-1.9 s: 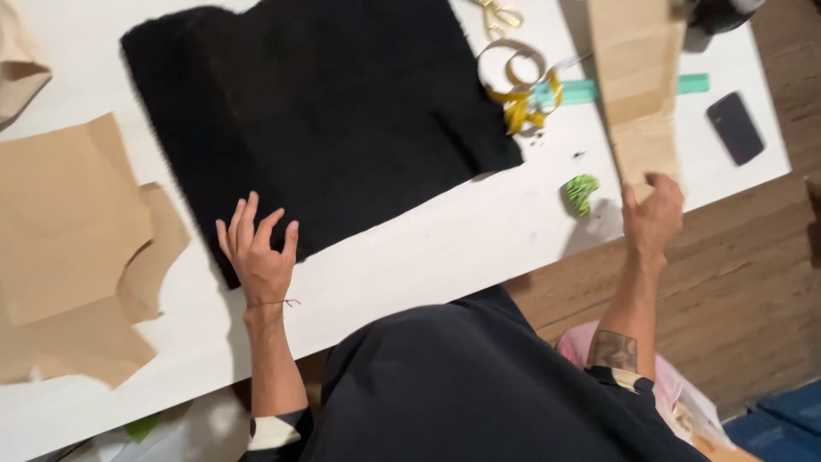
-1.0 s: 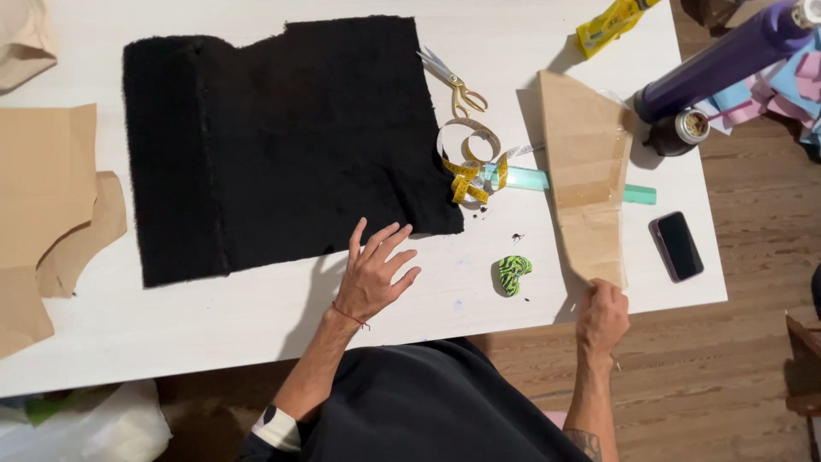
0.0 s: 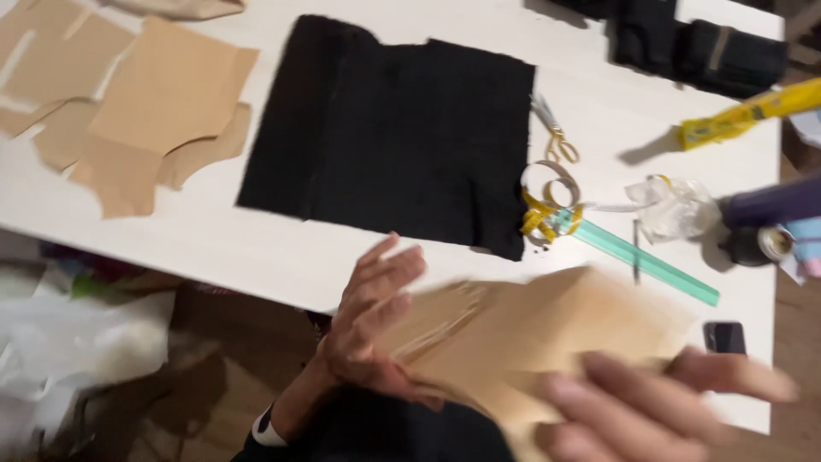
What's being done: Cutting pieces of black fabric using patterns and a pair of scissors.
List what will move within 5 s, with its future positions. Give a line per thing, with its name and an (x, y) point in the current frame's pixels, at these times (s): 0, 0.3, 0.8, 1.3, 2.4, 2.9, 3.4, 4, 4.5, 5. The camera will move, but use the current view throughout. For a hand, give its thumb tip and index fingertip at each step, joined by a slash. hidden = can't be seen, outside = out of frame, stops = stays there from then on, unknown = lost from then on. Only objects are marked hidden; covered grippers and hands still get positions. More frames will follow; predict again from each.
long taped brown paper pattern: (526, 340) (297, 370) (174, 294) (175, 255) (212, 215) (219, 242) (228, 252) stops
left hand: (428, 394)/(414, 297) (260, 374)/(275, 334) (147, 329)/(154, 288) (152, 229)/(156, 231) (175, 248)/(179, 195) (189, 234)/(191, 214) (206, 224)/(213, 218) (211, 223)/(212, 199) (224, 233)/(218, 196) (223, 231)/(216, 194)
right hand: (581, 416)/(580, 370) (333, 390)/(320, 382) (222, 294)/(227, 279) (210, 249)/(220, 244) (238, 243)/(238, 185) (245, 228)/(273, 205) (271, 226)/(263, 226) (268, 229)/(262, 228) (267, 225)/(260, 224) (273, 226)/(272, 228)

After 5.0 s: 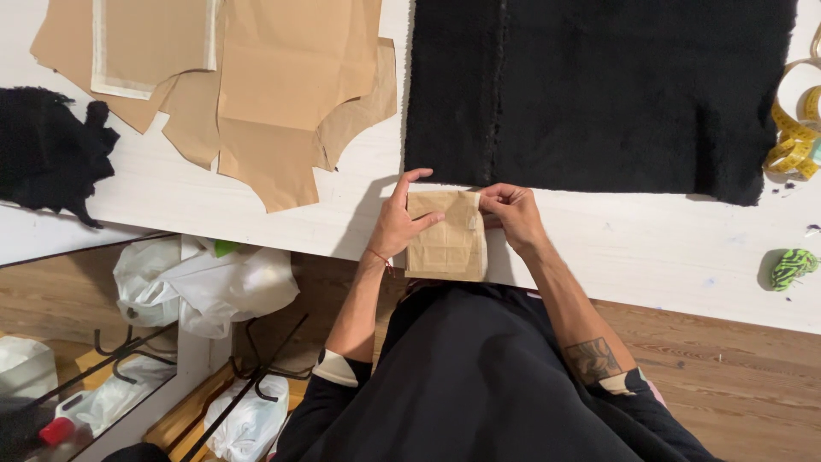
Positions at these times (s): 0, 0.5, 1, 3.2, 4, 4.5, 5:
gold-handled scissors: hidden hidden hidden hidden hidden (816, 221) (514, 237)
left hand: (444, 216)/(428, 171) (426, 194)/(403, 165) (415, 186)/(396, 174) (428, 188)/(407, 174) (455, 155)/(445, 130) (492, 114)/(478, 81) (487, 114)/(469, 77)
right hand: (480, 196)/(476, 197) (475, 196)/(497, 190) (477, 192)/(503, 197) unknown

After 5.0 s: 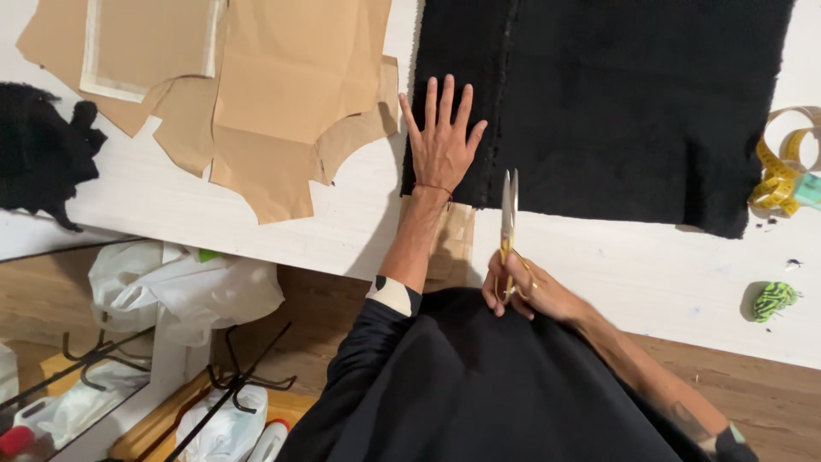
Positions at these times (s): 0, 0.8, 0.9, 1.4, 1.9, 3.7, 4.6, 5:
long taped brown paper pattern: (453, 244) (453, 244) (453, 244) (453, 244) (431, 252) (240, 92) (263, 98) (263, 98)
gold-handled scissors: (507, 241) (473, 251) (472, 250) (471, 249) (471, 249) (479, 254) (481, 246) (478, 241)
left hand: (483, 121)/(467, 85) (476, 117)/(462, 86) (477, 118)/(461, 86) (481, 115)/(462, 83) (442, 242)/(431, 213) (349, 81)/(334, 52) (467, 206)/(471, 198) (467, 207)/(472, 198)
right hand: (514, 249)/(498, 279) (474, 253)/(465, 286) (472, 253)/(465, 286) (472, 251)/(465, 286) (468, 256)/(464, 282) (475, 262)/(464, 285) (477, 254)/(471, 279) (472, 252)/(467, 275)

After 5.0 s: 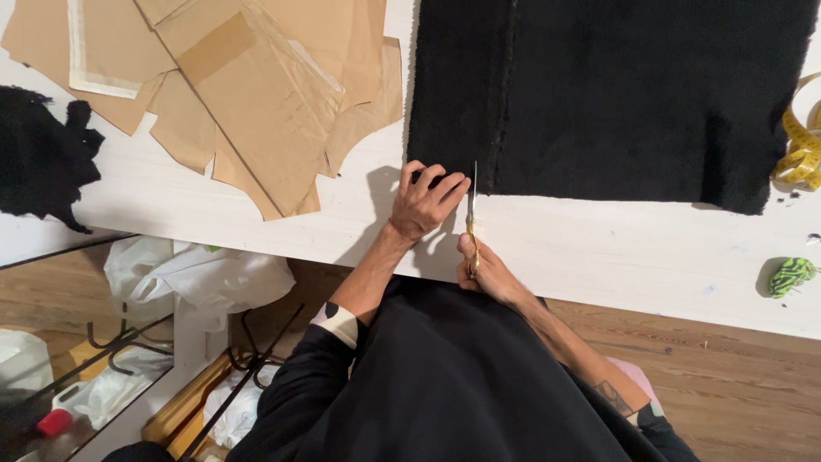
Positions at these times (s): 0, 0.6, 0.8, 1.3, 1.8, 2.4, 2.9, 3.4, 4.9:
gold-handled scissors: (471, 223) (472, 217) (472, 214) (473, 205) (475, 200) (477, 184) (479, 175) (477, 168) (479, 138)
left hand: (458, 189)/(463, 179) (460, 190)/(463, 181) (460, 191)/(463, 182) (460, 193)/(464, 182) (457, 193)/(462, 182) (460, 195)/(458, 190) (458, 197)/(457, 189) (463, 211)/(456, 195) (478, 222)/(466, 196)
right hand: (465, 235)/(461, 258) (467, 230)/(456, 251) (469, 228)/(457, 250) (470, 221)/(460, 244) (469, 214)/(460, 237) (473, 197)/(456, 219) (474, 186)/(452, 210) (476, 178)/(455, 206) (477, 153)/(469, 183)

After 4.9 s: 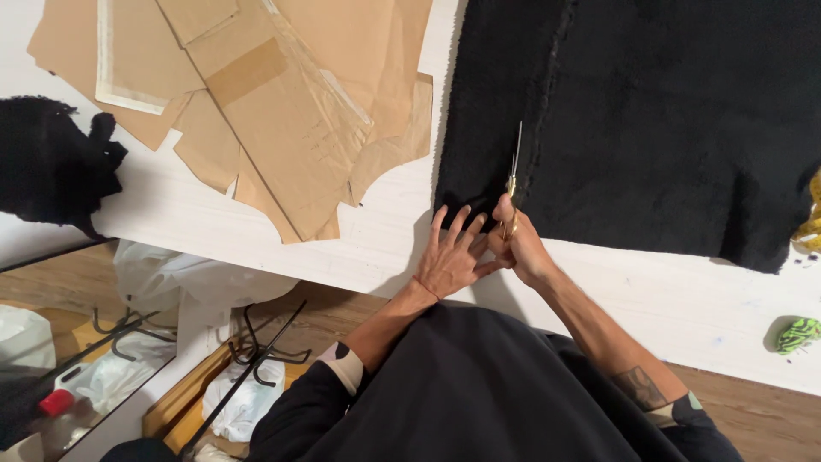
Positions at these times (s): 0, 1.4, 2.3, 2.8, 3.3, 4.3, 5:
gold-handled scissors: (512, 182) (623, 200) (623, 146) (598, 134) (592, 135) (646, 95) (761, 113)
small black fabric strip: hidden hidden (548, 149) (544, 150) (544, 151) (534, 200) (1, 191)
left hand: (503, 264)/(491, 235) (552, 182)/(530, 156) (556, 168)/(561, 165) (555, 168)/(558, 165) (555, 169)/(554, 167) (533, 194)/(531, 190) outside
right hand: (510, 198)/(497, 225) (650, 193)/(623, 225) (653, 142)/(651, 165) (626, 132)/(628, 150) (618, 149)/(619, 156) (653, 147)/(636, 150) (745, 149)/(765, 137)

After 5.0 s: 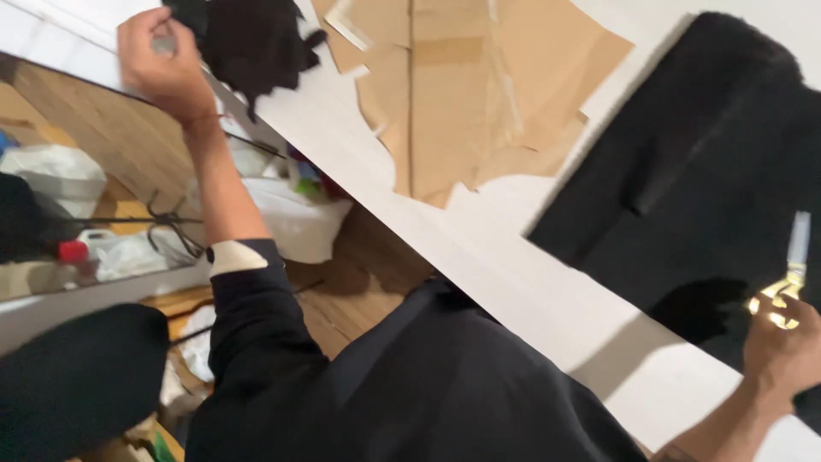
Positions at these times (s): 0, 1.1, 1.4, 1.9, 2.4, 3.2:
gold-handled scissors: (793, 276) (784, 292) stops
yellow measuring tape: outside outside outside outside (745, 355) (648, 348)
left hand: (172, 25)/(167, 15) (468, 136)/(473, 126) (553, 227)/(559, 227) (567, 247)/(569, 242) (558, 274)/(567, 242) (568, 183)/(576, 167)
right hand: (763, 310)/(785, 308) outside outside outside (593, 295)/(584, 285) (563, 316)/(578, 302)

